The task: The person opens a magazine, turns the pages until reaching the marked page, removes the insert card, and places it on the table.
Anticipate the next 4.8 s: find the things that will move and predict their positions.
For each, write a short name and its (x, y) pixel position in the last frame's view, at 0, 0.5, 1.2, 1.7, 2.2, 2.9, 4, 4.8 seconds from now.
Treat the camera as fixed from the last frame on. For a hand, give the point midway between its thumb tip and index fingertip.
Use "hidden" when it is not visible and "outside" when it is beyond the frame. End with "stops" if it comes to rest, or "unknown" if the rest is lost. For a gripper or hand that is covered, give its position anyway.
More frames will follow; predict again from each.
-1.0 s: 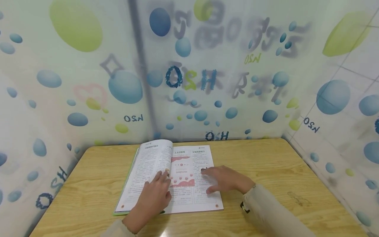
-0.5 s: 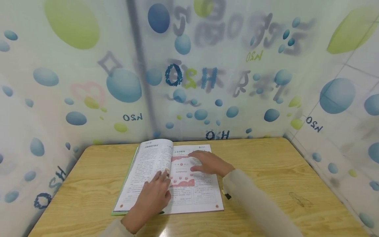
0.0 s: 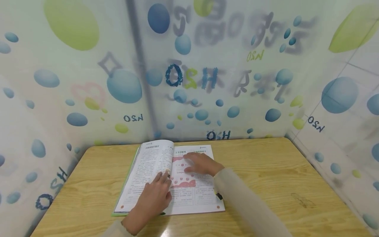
pink and white insert card: (184, 172) (184, 172) (184, 172) (185, 173) (185, 173) (184, 173) (185, 174) (209, 165)
right hand: (181, 163) (179, 166) (177, 165) (177, 165) (178, 164) (178, 164) (184, 160) (207, 149)

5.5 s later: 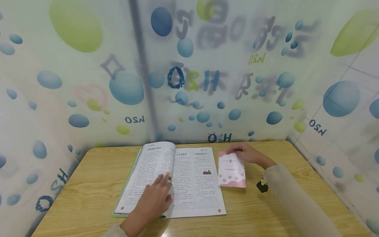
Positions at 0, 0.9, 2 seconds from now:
right hand: (228, 153) (232, 163) (230, 166)

